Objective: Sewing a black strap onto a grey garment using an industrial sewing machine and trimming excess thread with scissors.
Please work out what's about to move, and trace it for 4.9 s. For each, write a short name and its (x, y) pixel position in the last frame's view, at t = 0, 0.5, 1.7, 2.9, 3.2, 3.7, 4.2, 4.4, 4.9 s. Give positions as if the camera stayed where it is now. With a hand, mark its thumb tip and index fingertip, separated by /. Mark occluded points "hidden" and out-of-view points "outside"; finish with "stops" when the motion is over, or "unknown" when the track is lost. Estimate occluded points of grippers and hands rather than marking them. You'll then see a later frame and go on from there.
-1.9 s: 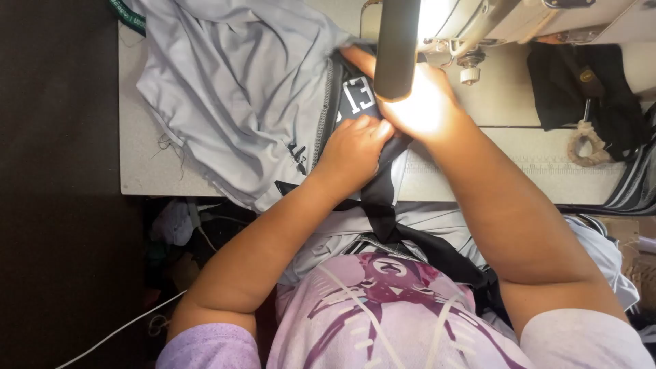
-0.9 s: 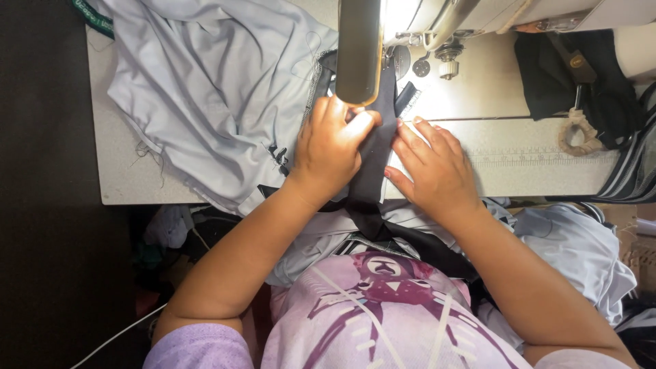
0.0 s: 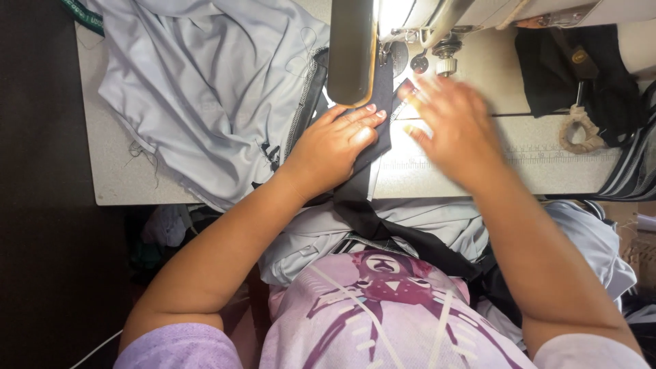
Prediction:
grey jersey with black printed panels: (228, 90) (225, 96) (222, 106) (224, 107) (224, 106) (230, 106) (227, 106) stops
long black fabric strap: (355, 190) (355, 191) (357, 192) (491, 161) (468, 169) (430, 169) (412, 173) (401, 173) (403, 176)
left hand: (372, 137)/(375, 138) (368, 139)/(375, 140) (360, 126)/(381, 106) (453, 297)/(487, 298) (376, 178)/(380, 165) (377, 155)/(372, 153) (355, 160)/(355, 136) (320, 159)/(324, 154) (358, 138)/(357, 127)
right hand: (405, 127)/(412, 100) (377, 163)/(381, 128) (378, 140)/(380, 116) (500, 199)/(481, 140) (418, 154)/(474, 93) (392, 151)/(389, 142) (380, 158)/(380, 154) (372, 159)/(381, 157) (377, 172)/(393, 172)

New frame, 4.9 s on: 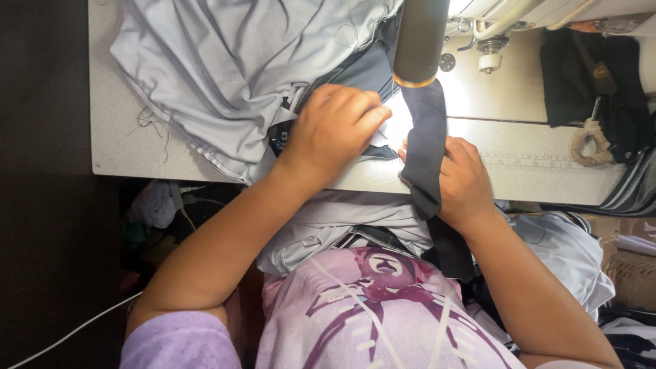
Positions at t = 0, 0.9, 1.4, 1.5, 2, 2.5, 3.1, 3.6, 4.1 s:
long black fabric strap: (425, 169) (427, 170) (410, 175) (405, 176) (404, 176) (398, 176) (389, 179) (387, 173) (387, 174)
left hand: (382, 126)/(383, 115) (418, 135)/(445, 115) (408, 188)/(414, 184) (400, 188)/(409, 180) (405, 173)/(397, 162) (400, 175)/(394, 163) (405, 194)/(393, 164) (410, 134)/(413, 91) (410, 134)/(416, 92)
right hand: (400, 163)/(413, 164) (408, 169)/(419, 166) (417, 166)/(415, 160) (412, 169)/(409, 156) (407, 168)/(407, 154) (407, 169)/(405, 152) (405, 175)/(405, 154) (406, 167)/(405, 155) (440, 68)/(429, 45)

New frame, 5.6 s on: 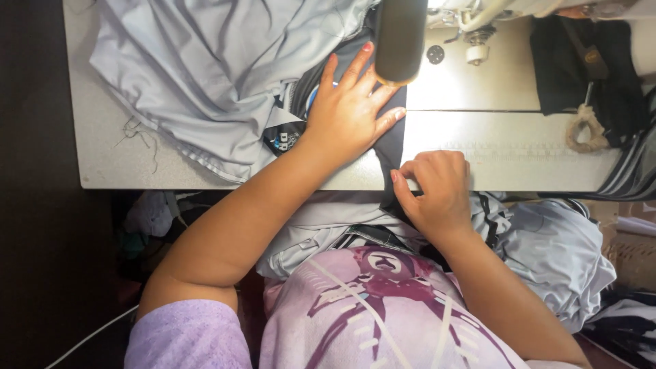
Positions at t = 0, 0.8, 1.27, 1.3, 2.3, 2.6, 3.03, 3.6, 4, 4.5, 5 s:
grey jersey with black printed panels: (231, 74) (234, 72) (234, 71) (234, 71) (234, 71) (233, 71) (230, 64) (223, 54) (223, 53) (224, 48) (214, 46)
long black fabric strap: (392, 169) (387, 169) (387, 169) (386, 168) (386, 156) (384, 154) (386, 157) (400, 150) (401, 151) (402, 150) (407, 149)
left hand: (403, 113)/(406, 76) (402, 116)/(408, 72) (404, 117)/(409, 72) (403, 117)/(409, 72) (385, 167)/(394, 127) (387, 162)/(395, 125) (388, 145)/(394, 108) (389, 106)/(393, 69) (386, 96)/(392, 66) (383, 96)/(392, 61) (382, 81)/(391, 45)
right hand: (398, 171)/(407, 181) (393, 177)/(401, 184) (398, 167)/(408, 133) (397, 168)/(406, 134) (395, 162)/(400, 140) (395, 157)/(405, 140) (396, 138)/(406, 121) (399, 90)/(409, 82) (408, 129)/(398, 111) (409, 126)/(402, 110) (408, 110)/(401, 102)

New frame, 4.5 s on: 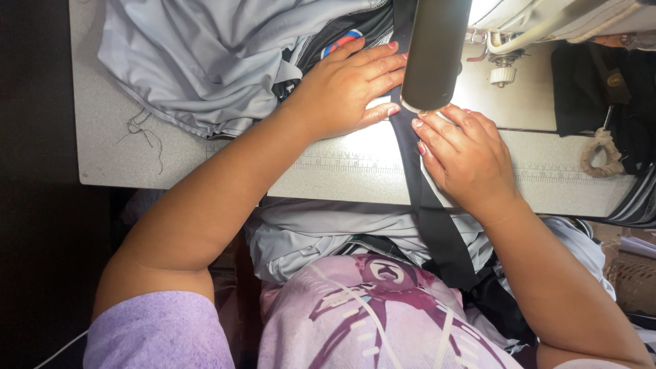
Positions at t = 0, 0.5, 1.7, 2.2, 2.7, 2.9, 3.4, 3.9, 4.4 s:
grey jersey with black printed panels: (236, 49) (226, 46) (225, 33) (219, 9) (217, 4) (213, 24) (215, 30) (204, 37) (231, 68)
long black fabric strap: (412, 164) (418, 163) (421, 159) (418, 144) (413, 105) (413, 92) (413, 96) stops
large scissors with wrapped handle: (611, 107) (611, 107) (611, 107) (611, 107) (611, 107) (616, 110) (613, 122) (546, 209) (493, 234)
left hand: (397, 108)/(409, 73) (397, 92)/(409, 56) (396, 74)/(411, 34) outside (262, 50)/(246, 42) (210, 153)/(200, 145) (232, 163)/(220, 127) (295, 70)/(298, 55) (217, 83)/(205, 97)
right hand: (423, 141)/(416, 124) (423, 125)/(416, 116) (422, 112)/(419, 99) (548, 136)/(567, 107) (597, 146)/(629, 120) (598, 155)/(631, 127) (611, 173)/(603, 153) (530, 264)/(526, 241) (500, 292)/(486, 266)

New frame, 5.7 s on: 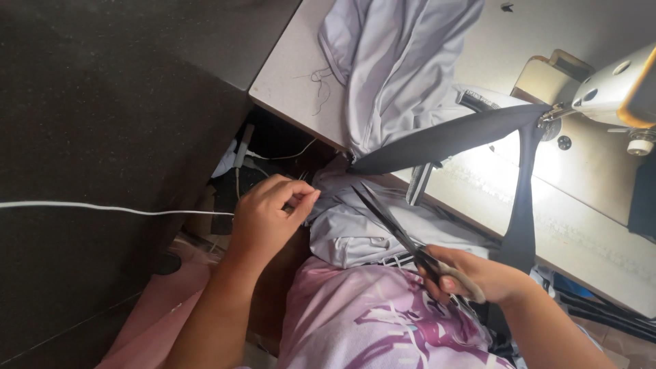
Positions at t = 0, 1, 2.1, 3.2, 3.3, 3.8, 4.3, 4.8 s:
grey jersey with black printed panels: (395, 72) (395, 72) (395, 72) (414, 111) (416, 116) (402, 104) (404, 91) (416, 73)
long black fabric strap: (528, 149) (528, 149) (528, 149) (528, 149) (528, 149) (528, 149) (528, 149) (576, 178)
large scissors with wrapped handle: (415, 251) (435, 251) (471, 248) outside stops
left hand: (313, 192)/(309, 195) (321, 179)/(320, 180) (371, 195)/(354, 138) (441, 214)/(421, 193) (454, 195)/(451, 166) outside (432, 192)/(444, 182) (454, 121)/(443, 86)
right hand: (443, 283)/(424, 281) (474, 286)/(445, 285) (479, 294)/(466, 271) (555, 233)/(570, 212) (500, 231)/(517, 200) (466, 220)/(460, 202) (542, 234)/(551, 217) (519, 222)/(522, 209)

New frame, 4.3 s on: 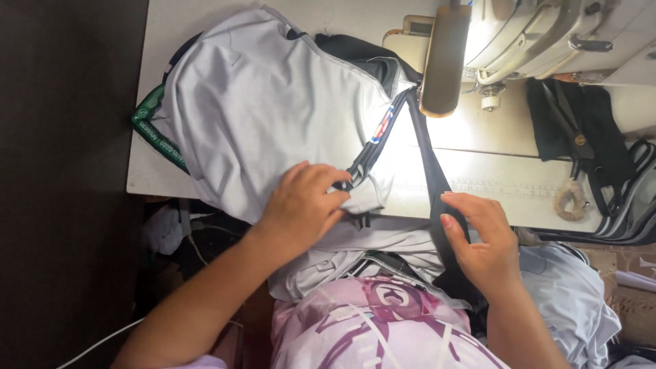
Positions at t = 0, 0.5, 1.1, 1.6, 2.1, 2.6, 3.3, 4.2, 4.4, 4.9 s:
grey jersey with black printed panels: (277, 118) (274, 101) (269, 123) (272, 120) (278, 127) (262, 119) (276, 117) stops
long black fabric strap: (430, 164) (431, 167) (442, 173) stops
left hand: (337, 210)/(342, 197) (315, 144)/(287, 117) (349, 226)/(342, 222) (284, 183)/(283, 148) (363, 154)/(372, 128) (336, 137)/(331, 125) (398, 133)/(410, 121) (390, 131)/(396, 119) (387, 127)/(387, 123) (411, 146)/(407, 140)
right hand: (443, 216)/(444, 197) (416, 215)/(415, 199) (381, 205)/(387, 198) (356, 187)/(365, 189) (419, 226)/(419, 213) (401, 216)/(405, 199) (415, 177)/(409, 178) (424, 174)/(426, 173) (417, 176)/(422, 173) (402, 199)/(411, 185)

